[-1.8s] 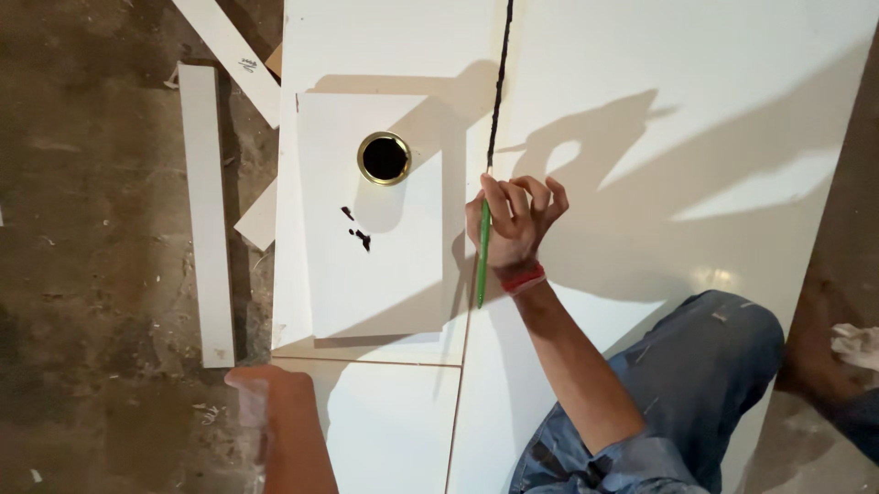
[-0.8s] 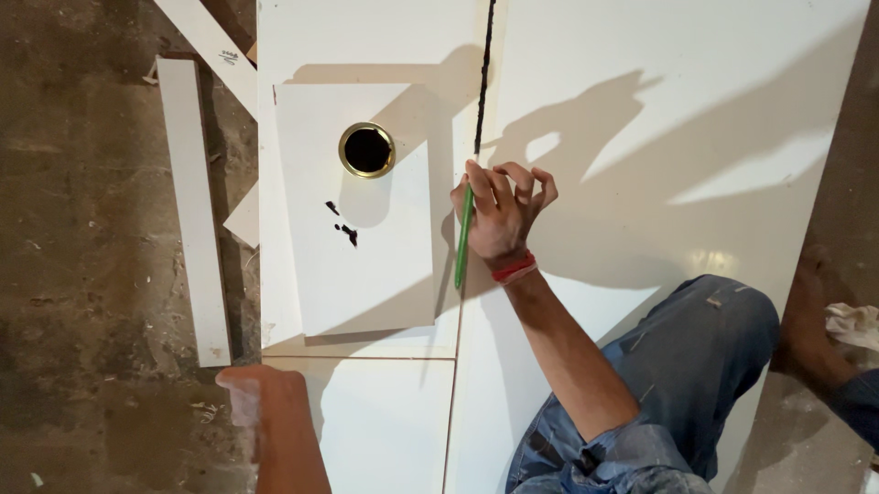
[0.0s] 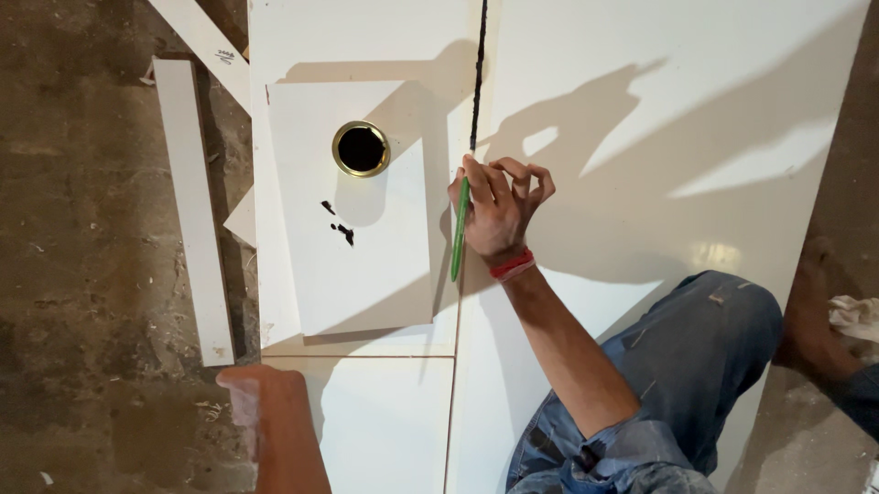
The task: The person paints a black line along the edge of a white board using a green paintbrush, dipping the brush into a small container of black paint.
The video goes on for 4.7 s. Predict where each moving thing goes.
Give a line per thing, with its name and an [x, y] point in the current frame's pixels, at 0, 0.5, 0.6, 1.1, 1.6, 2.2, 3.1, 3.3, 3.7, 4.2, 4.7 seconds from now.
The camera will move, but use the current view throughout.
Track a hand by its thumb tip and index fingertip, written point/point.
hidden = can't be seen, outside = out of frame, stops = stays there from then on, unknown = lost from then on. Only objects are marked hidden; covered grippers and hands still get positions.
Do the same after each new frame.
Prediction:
green paintbrush: [463, 214] [464, 216] [466, 216] [472, 214] [577, 215] [488, 156] [491, 150] [501, 151] [533, 172] [551, 207] [550, 210]
left hand: [280, 377]/[248, 383] [286, 386]/[255, 392] [286, 386]/[255, 393] [283, 385]/[253, 393] [270, 423]/[242, 402] [278, 445]/[244, 438] [290, 449]/[249, 448] [289, 449]/[248, 447] [279, 422]/[239, 433] [272, 420]/[232, 425] [271, 486]/[249, 454]
right hand: [461, 172]/[467, 158] [459, 176]/[463, 164] [459, 177]/[462, 167] [463, 176]/[463, 169] [527, 195]/[516, 190] [413, 176]/[408, 179] [415, 178]/[411, 176] [441, 164]/[430, 167] [500, 175]/[489, 171] [489, 196]/[487, 191] [490, 199]/[489, 191]

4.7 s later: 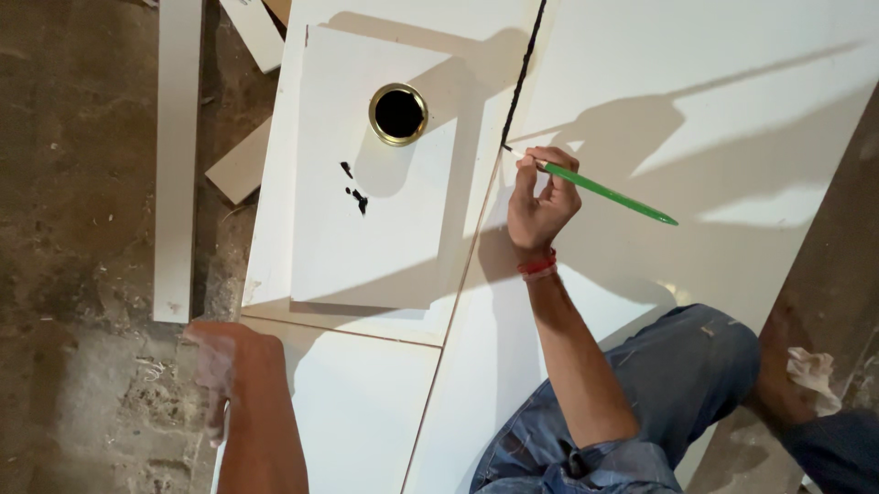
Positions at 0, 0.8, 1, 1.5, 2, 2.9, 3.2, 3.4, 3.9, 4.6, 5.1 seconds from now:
green paintbrush: [591, 185] [584, 175] [581, 188] [576, 184] [576, 181] [527, 225] [520, 223] [521, 223] [553, 228] [562, 214] [564, 214]
left hand: [257, 406]/[236, 372] [250, 392]/[219, 362] [250, 355]/[211, 373] [250, 405]/[220, 384] [251, 410]/[223, 377] [259, 366]/[213, 366] [258, 349]/[201, 351] [261, 352]/[201, 355] [261, 364]/[217, 368] [253, 401]/[224, 365] [250, 392]/[221, 363]
right hand: [529, 161]/[530, 152] [518, 166]/[518, 161] [520, 167]/[520, 160] [512, 168]/[513, 160] [513, 170]/[512, 163] [503, 177]/[507, 165] [494, 179]/[497, 170] [495, 180]/[497, 174] [510, 187]/[509, 181] [512, 183]/[506, 178] [521, 177]/[515, 168]

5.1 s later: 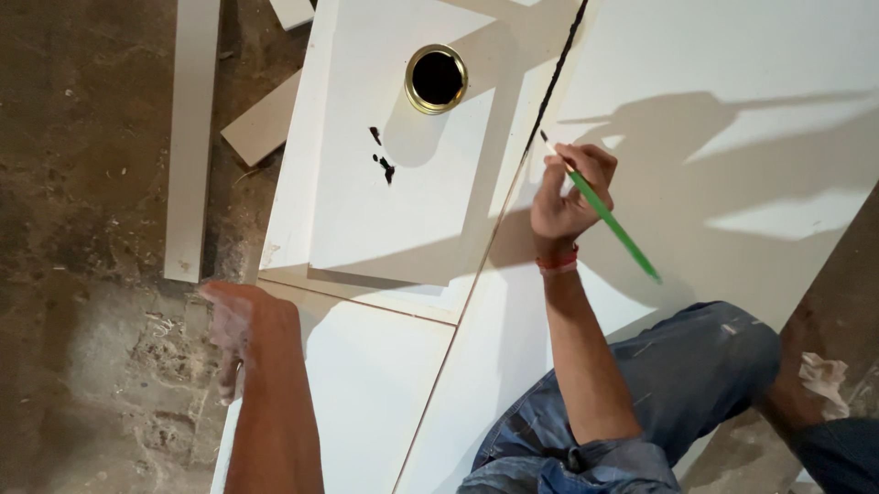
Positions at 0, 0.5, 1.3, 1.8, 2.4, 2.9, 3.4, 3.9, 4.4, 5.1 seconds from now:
green paintbrush: [600, 207] [540, 214] [548, 225] [543, 229] [602, 206] [546, 211] [536, 206] [526, 204] [530, 186] [595, 220]
left hand: [263, 351]/[237, 320] [275, 342]/[242, 321] [268, 298]/[243, 316] [274, 307]/[242, 318] [266, 296]/[231, 302] [274, 299]/[238, 302] [268, 341]/[248, 308] [259, 358]/[259, 311] [256, 370]/[259, 315] [260, 370]/[259, 324]
right hand: [559, 164]/[554, 154] [528, 155]/[535, 143] [538, 169]/[534, 163] [533, 168]/[530, 169] [569, 155]/[562, 145] [527, 174]/[545, 151] [517, 182]/[540, 153] [521, 178]/[542, 156] [533, 152]/[548, 155] [588, 169]/[583, 150]

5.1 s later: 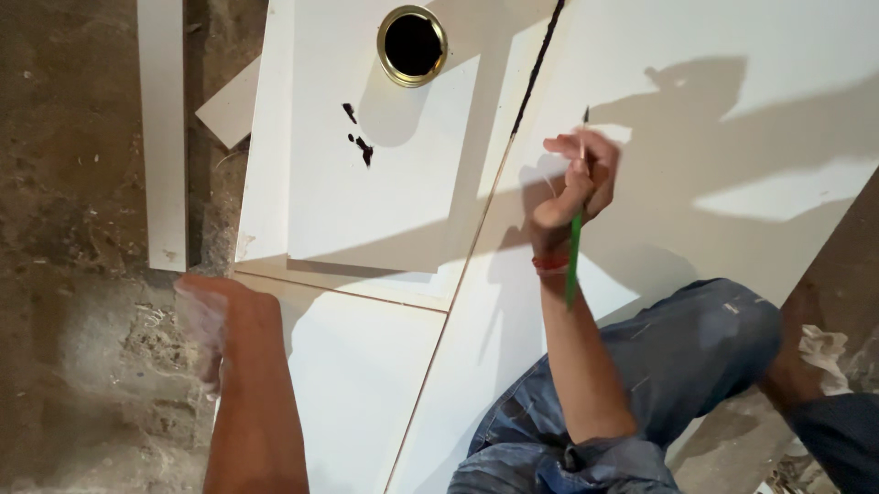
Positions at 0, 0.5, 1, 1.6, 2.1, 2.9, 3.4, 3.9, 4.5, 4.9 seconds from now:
green paintbrush: [577, 215] [524, 209] [512, 204] [513, 205] [514, 199] [524, 202] [514, 200] [512, 202] [586, 207] [570, 203]
left hand: [236, 382]/[233, 333] [230, 388]/[228, 345] [226, 386]/[223, 350] [223, 397]/[233, 338] [231, 393]/[238, 340] [236, 386]/[237, 340] [240, 377]/[237, 336] [246, 351]/[239, 318] [244, 362]/[233, 331] [236, 368]/[231, 335]
right hand: [569, 162]/[563, 142] [512, 151]/[517, 138] [505, 146]/[510, 134] [504, 141]/[510, 131] [507, 142]/[510, 128] [520, 144]/[522, 130] [514, 142]/[519, 127] [516, 149]/[517, 135] [558, 152]/[559, 136] [544, 152]/[542, 143]

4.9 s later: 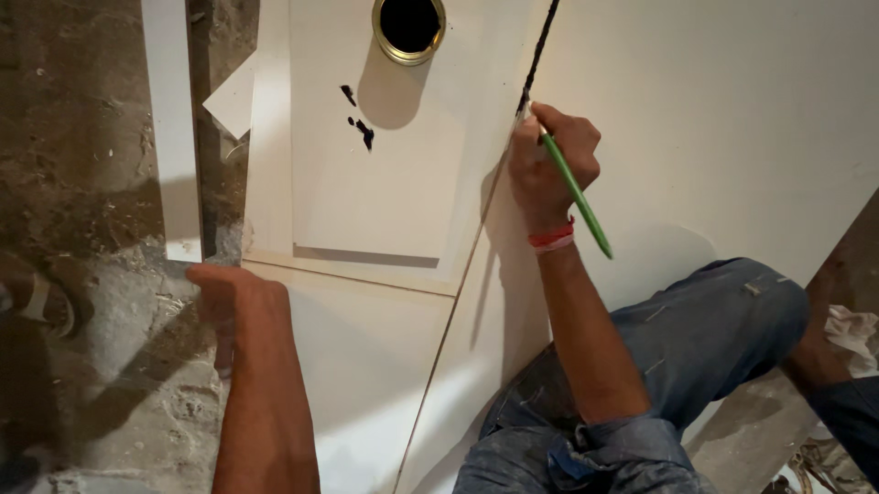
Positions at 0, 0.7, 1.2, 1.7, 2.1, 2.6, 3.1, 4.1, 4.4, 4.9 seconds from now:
green paintbrush: [567, 174] [580, 176] hidden hidden hidden hidden [414, 186] [361, 39] [390, 53] [401, 51]
left hand: [240, 360]/[234, 328] [276, 338]/[260, 313] [304, 345]/[275, 338] [241, 337]/[224, 339] [164, 319]/[167, 327] unknown
right hand: [537, 121]/[535, 111] [526, 119]/[525, 125] [582, 143]/[565, 133] [341, 173]/[319, 212] [219, 326]/[184, 316] [208, 214]/[215, 199] [323, 127]/[320, 115] [271, 56]/[258, 46] [298, 62]/[283, 54] [328, 36]/[320, 38]

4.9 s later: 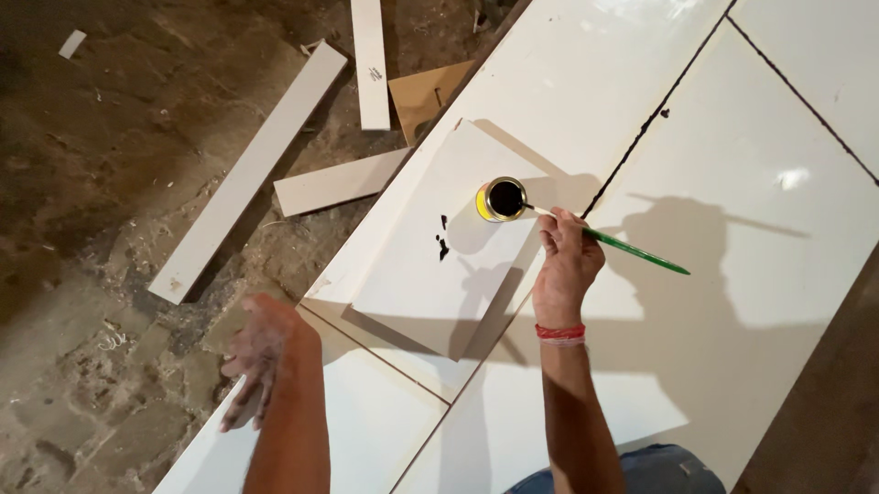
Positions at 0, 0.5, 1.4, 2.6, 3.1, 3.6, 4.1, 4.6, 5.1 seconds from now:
green paintbrush: [606, 239] [641, 286] [610, 322] stops
left hand: [257, 298]/[259, 334] [288, 349]/[260, 339] [285, 376]/[275, 334] [270, 382]/[275, 343] [276, 376]/[279, 337] [279, 374]/[282, 329] [272, 379]/[275, 338] stops
right hand: [568, 217]/[558, 215] [606, 258]/[601, 250] [576, 281]/[580, 275] [574, 282]/[575, 278] [573, 283]/[572, 277] [577, 283]/[576, 279] stops

